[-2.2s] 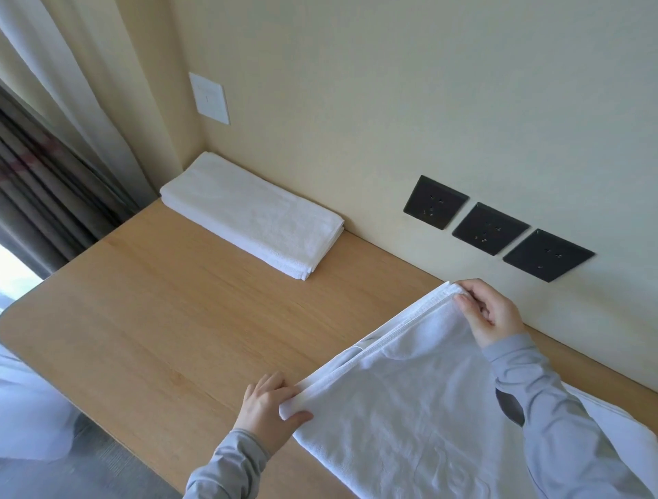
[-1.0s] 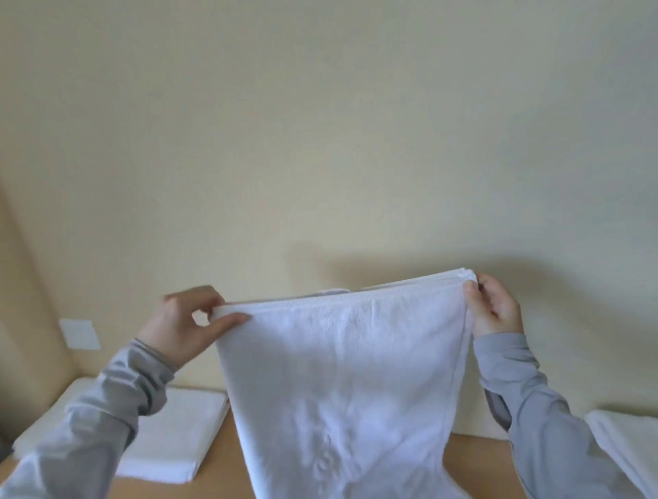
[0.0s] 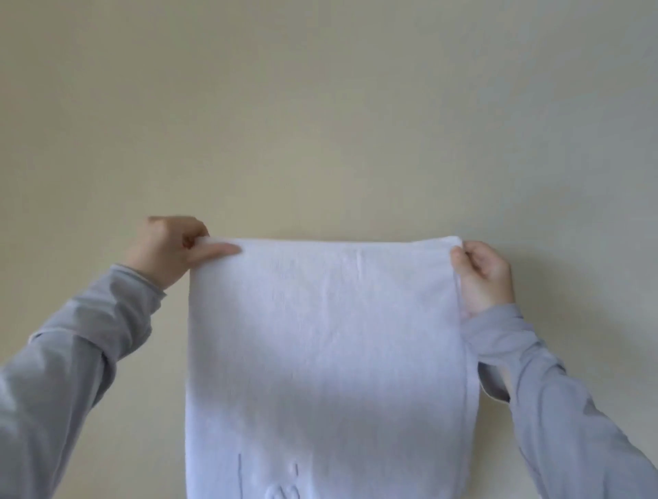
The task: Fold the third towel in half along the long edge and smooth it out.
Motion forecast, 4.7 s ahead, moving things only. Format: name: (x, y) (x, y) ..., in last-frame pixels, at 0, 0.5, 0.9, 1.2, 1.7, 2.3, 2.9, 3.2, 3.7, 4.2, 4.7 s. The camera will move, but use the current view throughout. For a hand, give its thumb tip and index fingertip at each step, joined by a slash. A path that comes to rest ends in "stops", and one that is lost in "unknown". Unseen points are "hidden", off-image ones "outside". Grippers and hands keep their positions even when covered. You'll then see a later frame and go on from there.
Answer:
white hotel towel: (329, 422) (382, 421) (515, 451) outside outside outside outside outside outside outside outside
left hand: (237, 244)/(195, 252) (280, 235)/(240, 243) (382, 273)/(326, 293) (318, 458)/(269, 494) outside outside outside outside outside outside outside
right hand: (454, 246)/(453, 253) (518, 234)/(519, 236) (606, 210)/(608, 218) (473, 324)/(469, 323) outside outside outside outside outside outside outside

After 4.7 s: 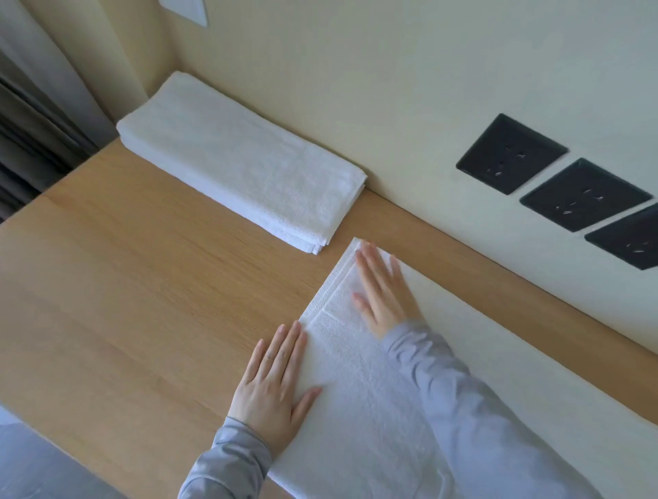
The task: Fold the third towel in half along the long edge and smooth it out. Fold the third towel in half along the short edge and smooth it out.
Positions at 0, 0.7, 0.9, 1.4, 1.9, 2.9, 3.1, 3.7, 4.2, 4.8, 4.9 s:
white hotel towel: (452, 417) (464, 438) (486, 443) (499, 449) (509, 461) (514, 472) (497, 456) (505, 461) (531, 497) (546, 498) outside
left hand: (316, 379)/(299, 336) (316, 378)/(295, 335) (368, 410)/(345, 365) (402, 452)/(358, 402) (403, 450)/(359, 398) outside outside/(585, 495) outside outside/(554, 463) outside/(536, 448) outside/(535, 447)
right hand: (352, 289)/(357, 253) (424, 315)/(436, 280) (390, 393)/(384, 356) (512, 373)/(504, 332) (644, 430)/(648, 397) (638, 433)/(644, 435) (648, 466)/outside outside outside outside outside

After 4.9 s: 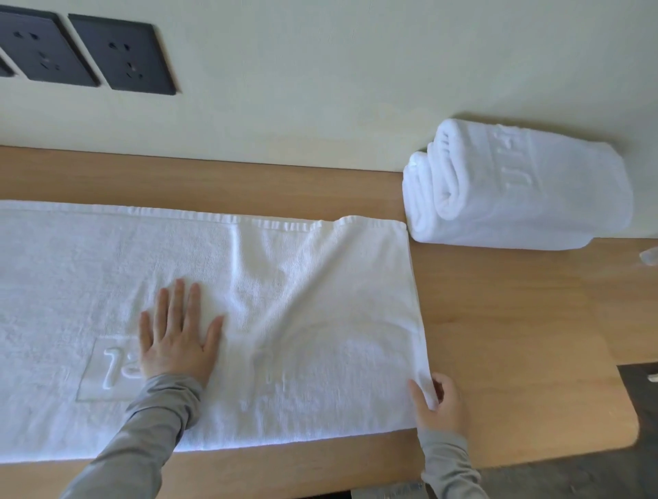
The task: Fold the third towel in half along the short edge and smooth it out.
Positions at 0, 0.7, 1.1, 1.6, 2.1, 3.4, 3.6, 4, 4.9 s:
white hotel towel: (190, 319) (191, 322) (191, 316) (190, 312) (193, 312) (195, 311) (198, 311) (201, 321) (204, 320)
left hand: (219, 316)/(193, 286) (219, 318)/(190, 284) (247, 298)/(218, 271) (245, 297)/(221, 272) (245, 273)/(230, 254) (270, 277)/(246, 249) (270, 277)/(246, 249) (271, 276)/(245, 248) (366, 378)/(358, 360)
right hand: (408, 382)/(420, 379) (427, 393)/(435, 406) (377, 268)/(374, 249) (367, 237)/(368, 235) (380, 232)/(377, 224) (374, 246)/(378, 221) (316, 301)/(319, 269) (377, 327)/(388, 300) (411, 287)/(414, 275)

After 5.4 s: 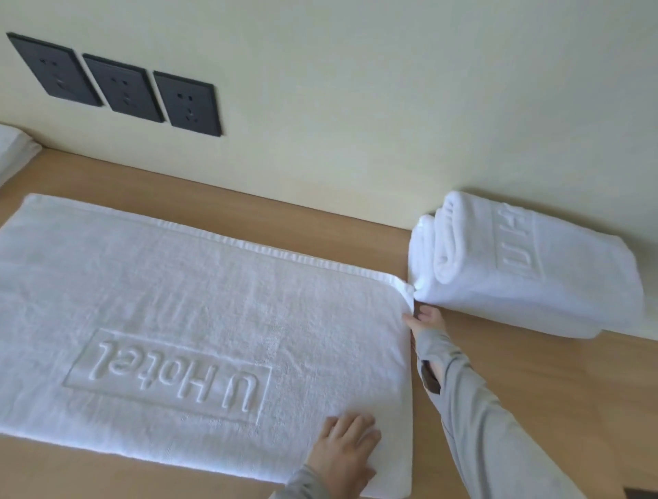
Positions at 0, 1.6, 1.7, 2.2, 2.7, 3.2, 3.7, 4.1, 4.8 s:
white hotel towel: (200, 334) (204, 373) (203, 368) (63, 345) (54, 317) (61, 299) (33, 308) (22, 292) (47, 294)
left hand: outside/(379, 469) (318, 495)/(334, 482) (267, 489)/(286, 488) outside outside outside outside outside outside
right hand: (401, 317)/(417, 311) (368, 240)/(361, 231) (342, 225)/(333, 216) (84, 166)/(79, 163) (9, 200)/(35, 191) (35, 225)/(15, 214) outside outside outside

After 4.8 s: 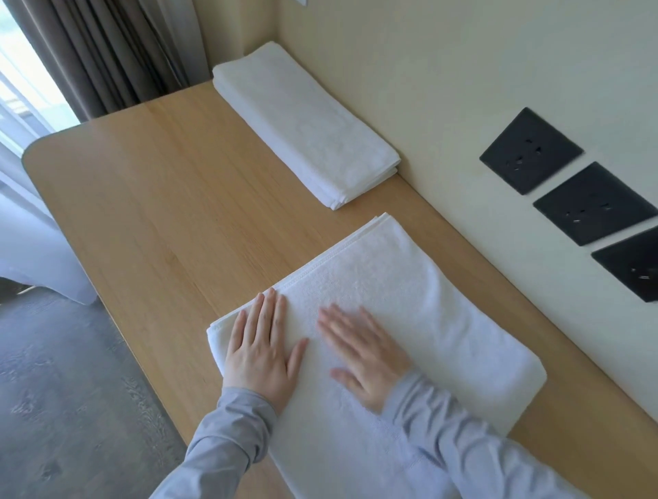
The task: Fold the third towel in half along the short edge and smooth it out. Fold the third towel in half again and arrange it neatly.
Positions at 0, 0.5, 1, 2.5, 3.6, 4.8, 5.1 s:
white hotel towel: (380, 360) (377, 381) (376, 377) (388, 372) (464, 472) (467, 468) (459, 474)
left hand: (301, 329)/(274, 305) (325, 358)/(286, 310) (413, 483)/(366, 434) (292, 373)/(280, 389) (446, 476)/(436, 398) (442, 440)/(426, 387) outside/(363, 452)
right hand: (330, 362)/(323, 319) (451, 343)/(450, 297) (480, 391)/(470, 343) (460, 323)/(490, 308) outside/(528, 478) outside outside

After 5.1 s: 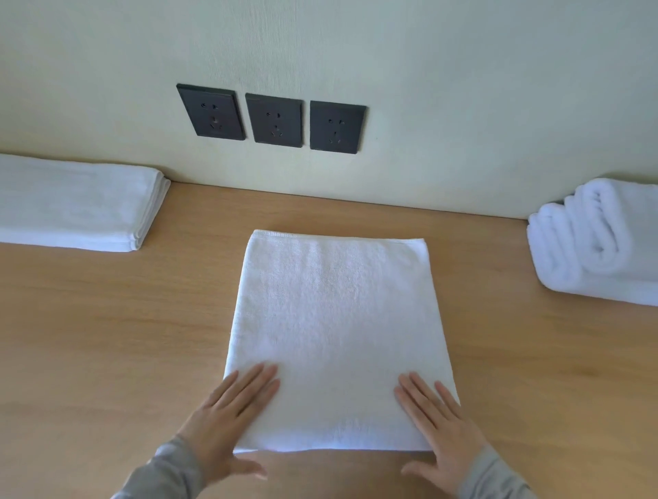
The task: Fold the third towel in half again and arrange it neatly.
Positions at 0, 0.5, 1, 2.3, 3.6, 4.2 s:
white hotel towel: (339, 340) (339, 336) (341, 272) (340, 260) stops
left hand: (268, 488)/(274, 386) (245, 430)/(262, 383) (260, 237)/(254, 229) (347, 252)/(340, 229) (252, 267)/(207, 262) (261, 253)/(262, 287)
right hand: (401, 481)/(399, 395) (422, 429)/(416, 384) (423, 261)/(423, 246) (354, 241)/(357, 223) (431, 285)/(454, 288) (414, 266)/(412, 292)

